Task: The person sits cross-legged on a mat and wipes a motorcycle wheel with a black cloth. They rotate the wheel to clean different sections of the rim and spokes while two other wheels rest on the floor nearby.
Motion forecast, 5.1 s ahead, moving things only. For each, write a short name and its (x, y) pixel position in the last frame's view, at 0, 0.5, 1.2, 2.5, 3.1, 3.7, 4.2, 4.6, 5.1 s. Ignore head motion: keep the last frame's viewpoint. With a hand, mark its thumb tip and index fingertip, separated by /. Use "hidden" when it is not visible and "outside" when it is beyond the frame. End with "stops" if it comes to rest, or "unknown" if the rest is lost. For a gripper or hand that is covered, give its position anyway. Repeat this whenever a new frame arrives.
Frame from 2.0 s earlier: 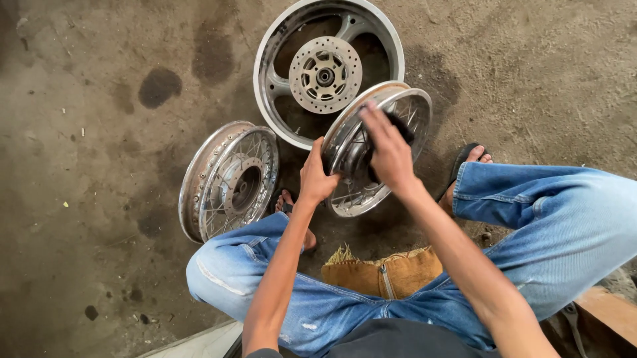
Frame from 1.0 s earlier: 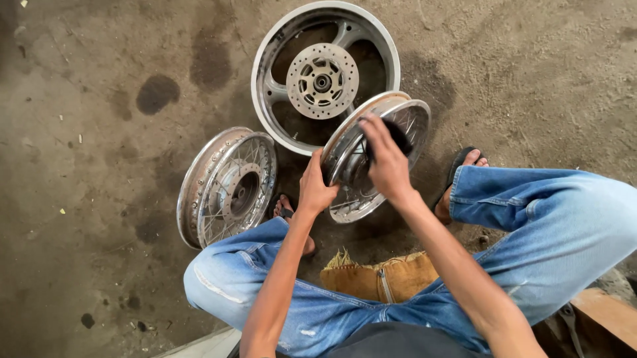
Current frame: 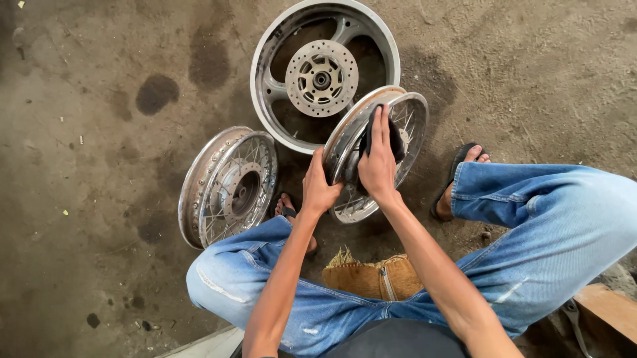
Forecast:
chrome wire-spoked motorcycle wheel: (375, 153) (379, 152) (382, 153) (373, 154) (373, 154) (376, 152) (374, 160) (373, 169) (389, 143)
black cloth: (386, 139) (359, 172) (374, 160) (394, 132) (394, 130) (370, 151) (381, 142) (382, 166) (381, 159)
left hand: (340, 180)/(329, 148) (340, 180)/(331, 146) (351, 185)/(337, 147) (336, 187)/(327, 153) (339, 183)/(329, 151) (341, 179)/(332, 148) (348, 178)/(330, 149) (361, 171)/(352, 151) (355, 183)/(344, 154)
right hand: (370, 149)/(378, 107) (362, 169)/(365, 136) (375, 144)/(376, 140) (401, 114)/(408, 109) (378, 142)/(365, 119) (358, 171)/(333, 153) (366, 146)/(361, 137) (372, 159)/(366, 155) (362, 167)/(351, 168)

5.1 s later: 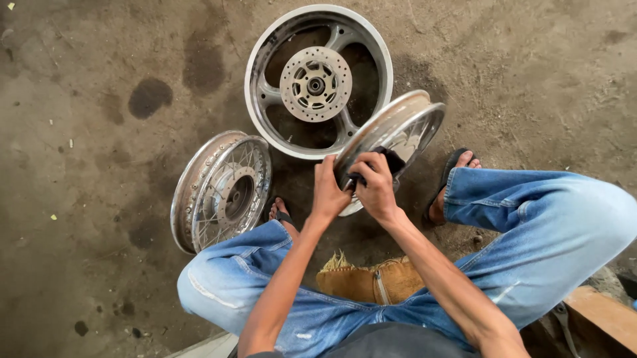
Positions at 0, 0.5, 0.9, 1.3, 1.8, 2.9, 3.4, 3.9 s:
black cloth: (379, 165) (368, 169) (381, 156) (378, 157) (378, 157) (366, 171) (356, 183) (359, 166)
left hand: (353, 188)/(342, 160) (343, 180)/(337, 149) (342, 184)/(334, 148) (345, 181)/(334, 145) (344, 186)/(334, 149) stops
right hand: (360, 172)/(349, 174) (357, 182)/(334, 169) (365, 167)/(342, 155) (368, 170)/(344, 148) (356, 165)/(360, 137) (367, 153)/(373, 135) (344, 172)/(351, 162) (354, 143)/(357, 139)

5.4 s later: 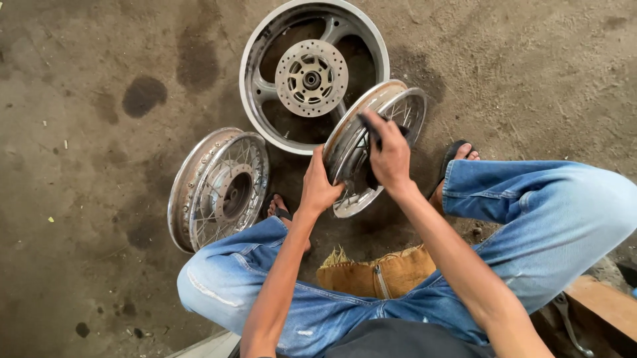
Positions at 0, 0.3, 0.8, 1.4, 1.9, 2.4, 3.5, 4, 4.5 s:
black cloth: (378, 141) (373, 155) (384, 143) (361, 171) (364, 165) (362, 175) (375, 158) (358, 165) (373, 154)
right hand: (369, 132)/(364, 113) (353, 156)/(343, 140) (373, 138)/(366, 116) (355, 170)/(348, 152) (373, 151)/(378, 135) (361, 170)/(370, 152) (376, 137)/(380, 146) (350, 157)/(357, 159) (359, 152)/(369, 147)

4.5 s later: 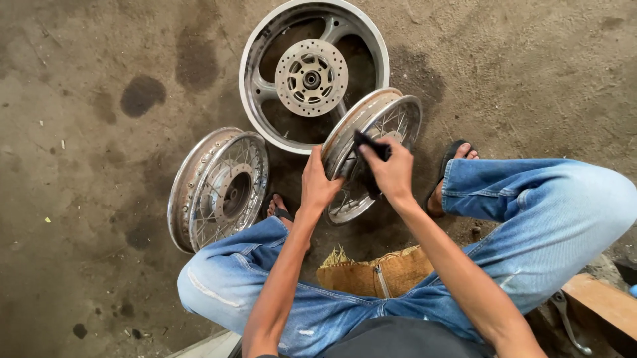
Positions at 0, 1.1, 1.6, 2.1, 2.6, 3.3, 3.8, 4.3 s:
chrome wire-spoked motorcycle wheel: (371, 154) (371, 157) (372, 159) (369, 159) (374, 161) (402, 142) (379, 129) (364, 131)
black cloth: (372, 152) (372, 154) (364, 159) (376, 144) (372, 169) (388, 175) (362, 159) (396, 109)
left hand: (344, 174)/(329, 146) (342, 180)/(330, 155) (337, 180)/(331, 157) (339, 178)/(329, 153) (346, 183)/(334, 156) (360, 193)/(350, 164) (344, 170)/(334, 133) (336, 169)/(324, 139)
right hand: (358, 151)/(367, 145) (341, 169)/(333, 160) (342, 172)/(330, 158) (354, 152)/(349, 137) (394, 138)/(389, 142) (404, 153)/(402, 150) (364, 134)/(362, 138) (408, 103)/(408, 94)

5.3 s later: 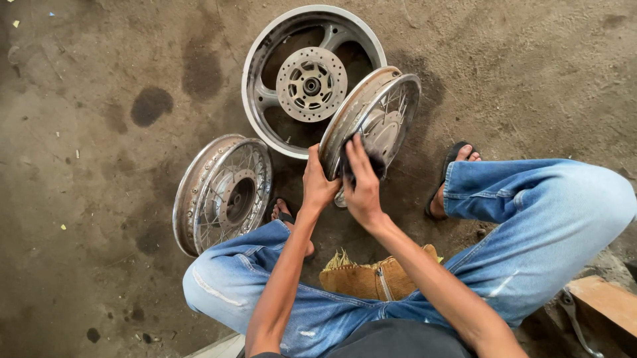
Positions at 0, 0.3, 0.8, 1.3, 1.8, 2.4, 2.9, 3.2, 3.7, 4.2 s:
black cloth: (364, 161) (377, 133) (379, 120) (369, 141) (375, 135) (369, 146) (376, 137) (374, 139) (366, 162) (365, 167)
right hand: (346, 168)/(347, 142) (350, 139)/(364, 112) (356, 130)/(370, 98) (351, 151)/(362, 118) (359, 143)/(366, 114) (365, 143)/(370, 113) (363, 145)/(369, 113) (365, 150)/(368, 114) (346, 179)/(347, 145) (346, 182)/(349, 148)

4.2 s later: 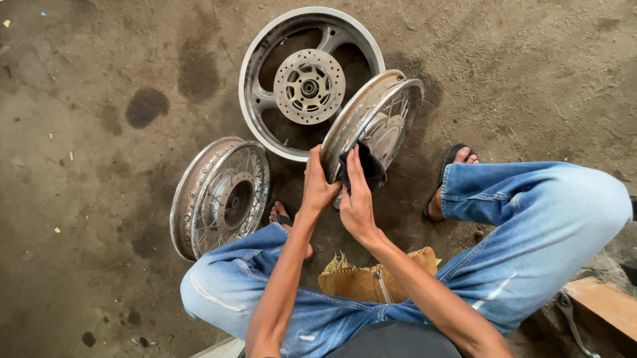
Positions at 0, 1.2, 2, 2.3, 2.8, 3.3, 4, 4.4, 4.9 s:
chrome wire-spoked motorcycle wheel: (371, 136) (377, 139) (369, 139) (362, 141) (368, 143) (362, 143) (371, 146) (382, 146) (354, 148)
black cloth: (365, 167) (388, 152) (385, 132) (387, 141) (405, 123) (383, 130) (387, 140) (392, 161) (358, 173)
left hand: (343, 177)/(328, 143) (344, 180)/(331, 145) (334, 183)/(323, 152) (327, 184)/(315, 154) (332, 188)/(321, 158) (330, 186)/(316, 159) (335, 193)/(325, 164) (343, 204)/(332, 180) (328, 193)/(311, 151)
right hand: (346, 183)/(350, 149) (414, 130)/(415, 127) (370, 144)/(378, 126) (410, 131)/(404, 128) (371, 138)/(374, 111) (345, 153)/(342, 125) (399, 122)/(391, 114) (406, 139)/(398, 129) (341, 174)/(335, 161)

